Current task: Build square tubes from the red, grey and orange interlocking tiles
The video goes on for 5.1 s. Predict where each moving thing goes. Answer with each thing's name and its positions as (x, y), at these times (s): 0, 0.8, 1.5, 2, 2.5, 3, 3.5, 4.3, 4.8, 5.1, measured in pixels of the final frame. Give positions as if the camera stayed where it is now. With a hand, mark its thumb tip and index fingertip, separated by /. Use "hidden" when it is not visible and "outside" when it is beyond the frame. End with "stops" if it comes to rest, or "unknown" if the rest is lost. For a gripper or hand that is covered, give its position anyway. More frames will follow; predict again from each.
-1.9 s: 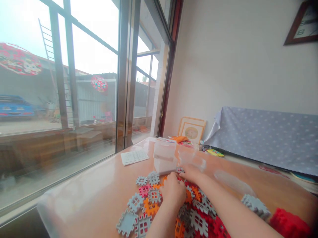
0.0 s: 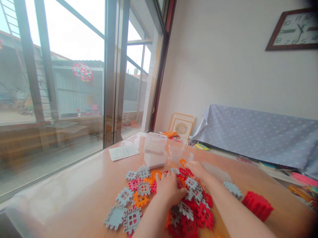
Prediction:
orange lattice tile: hidden outside outside outside outside (219, 231) (221, 230) (222, 232) outside outside
orange lattice tile: hidden hidden hidden hidden (198, 183) (198, 183) (198, 183) (198, 183) (198, 183) (204, 191)
right hand: (185, 166)/(185, 171) (189, 176)/(190, 169) (186, 169)/(184, 165) (214, 198)/(209, 194) outside outside/(214, 225) (219, 234)/(212, 211) (219, 235)/(208, 219) outside outside

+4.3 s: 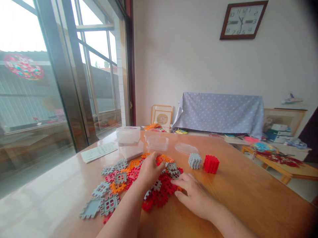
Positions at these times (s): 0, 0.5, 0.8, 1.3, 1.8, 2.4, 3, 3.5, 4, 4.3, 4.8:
orange lattice tile: (179, 188) (188, 192) (192, 191) (196, 189) (195, 192) hidden hidden hidden hidden hidden hidden
orange lattice tile: (167, 159) (167, 159) (172, 166) (180, 173) (191, 177) (194, 187) (194, 187) (193, 191) stops
left hand: (164, 163)/(162, 157) (169, 167)/(168, 160) (173, 173)/(175, 163) (182, 179)/(181, 166) (191, 181)/(186, 170) (179, 166)/(175, 164) (173, 162)/(170, 161) (157, 159)/(157, 157) (148, 160)/(149, 158) (138, 154)/(139, 151) (140, 153)/(140, 152)
right hand: (180, 192)/(174, 184) (196, 195)/(197, 197) (189, 196)/(199, 192) (205, 194)/(194, 185) (195, 185)/(189, 168) (201, 197)/(194, 183) (200, 199)/(193, 183) (196, 191)/(191, 178) (191, 184)/(187, 178) (189, 180)/(184, 174) (172, 162)/(167, 156)

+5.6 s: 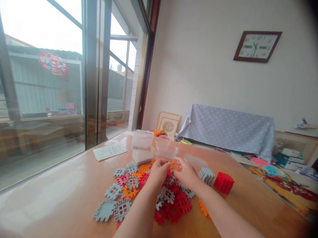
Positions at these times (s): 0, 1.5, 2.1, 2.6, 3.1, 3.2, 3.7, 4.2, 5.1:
orange lattice tile: (174, 166) (188, 174) (208, 198) (210, 204) (210, 208) stops
orange lattice tile: hidden hidden hidden hidden hidden hidden (181, 182) (181, 178) (188, 178)
grey lattice tile: hidden hidden (188, 183) (188, 183) (188, 182) (186, 182) (177, 169) (174, 172) hidden
left hand: (171, 164)/(169, 164) (188, 174)/(183, 176) (186, 169)/(181, 172) (184, 167)/(180, 170) unknown
right hand: (173, 171)/(174, 159) (193, 184)/(190, 166) (217, 208)/(206, 190) (218, 216)/(206, 195) (192, 194)/(188, 181) (186, 193)/(184, 183) (182, 167)/(178, 164) (181, 182)/(178, 170) (197, 185)/(191, 176)

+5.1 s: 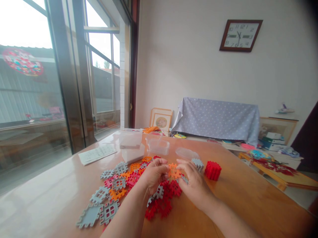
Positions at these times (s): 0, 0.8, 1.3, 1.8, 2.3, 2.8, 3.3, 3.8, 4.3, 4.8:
orange lattice tile: (174, 172) (180, 171) (201, 184) (206, 192) (210, 190) stops
left hand: (171, 168)/(166, 163) (176, 175)/(172, 169) (177, 171)/(173, 169) (176, 168)/(171, 167) (154, 163)/(152, 160) (160, 177)/(158, 167) (162, 159)/(163, 161) (153, 158)/(154, 159) (159, 172)/(160, 164) (158, 170)/(158, 167)
right hand: (184, 178)/(177, 170) (178, 181)/(180, 166) (206, 191)/(197, 175) (211, 201)/(199, 185) (201, 188)/(196, 179) (175, 194)/(173, 174) (169, 189)/(164, 177) (170, 187)/(161, 181) (180, 180)/(173, 176) (179, 181)/(172, 178)

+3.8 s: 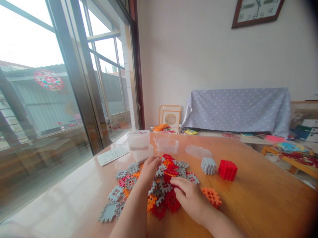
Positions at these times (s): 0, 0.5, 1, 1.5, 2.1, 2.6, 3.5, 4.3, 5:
orange lattice tile: hidden hidden (159, 161) (160, 161) (163, 161) (161, 163) (168, 163) (206, 184) (212, 192)
left hand: (160, 159)/(161, 159) (167, 173)/(168, 165) (166, 170)/(167, 168) (160, 164)/(159, 163) (159, 166)/(161, 163) (160, 170)/(159, 165) (166, 163)/(165, 163) (188, 175)/(184, 170) (183, 171)/(181, 169)
right hand: (178, 189)/(169, 183) (188, 182)/(181, 177) (187, 183)/(181, 179) (192, 178)/(186, 173) (199, 193)/(194, 172) (195, 191)/(189, 173) (198, 180)/(191, 167) (209, 193)/(200, 177) (217, 203)/(211, 186)

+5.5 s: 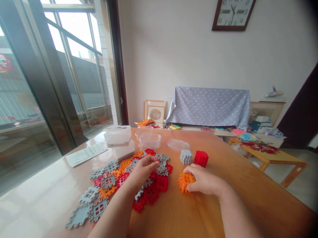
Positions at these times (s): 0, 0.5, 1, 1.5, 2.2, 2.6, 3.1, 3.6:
left hand: (161, 163)/(159, 163) (161, 163)/(158, 163) (161, 164)/(159, 163) (173, 181)/(172, 172) (184, 192)/(185, 172) (186, 194)/(184, 175) (182, 194)/(182, 172) (179, 193)/(180, 172)
right hand: (190, 188)/(186, 178) (189, 192)/(183, 177) (187, 193)/(183, 175) (194, 172)/(196, 176) (196, 191)/(197, 187) (195, 190)/(197, 186) (199, 194)/(197, 193) (195, 191)/(193, 191)

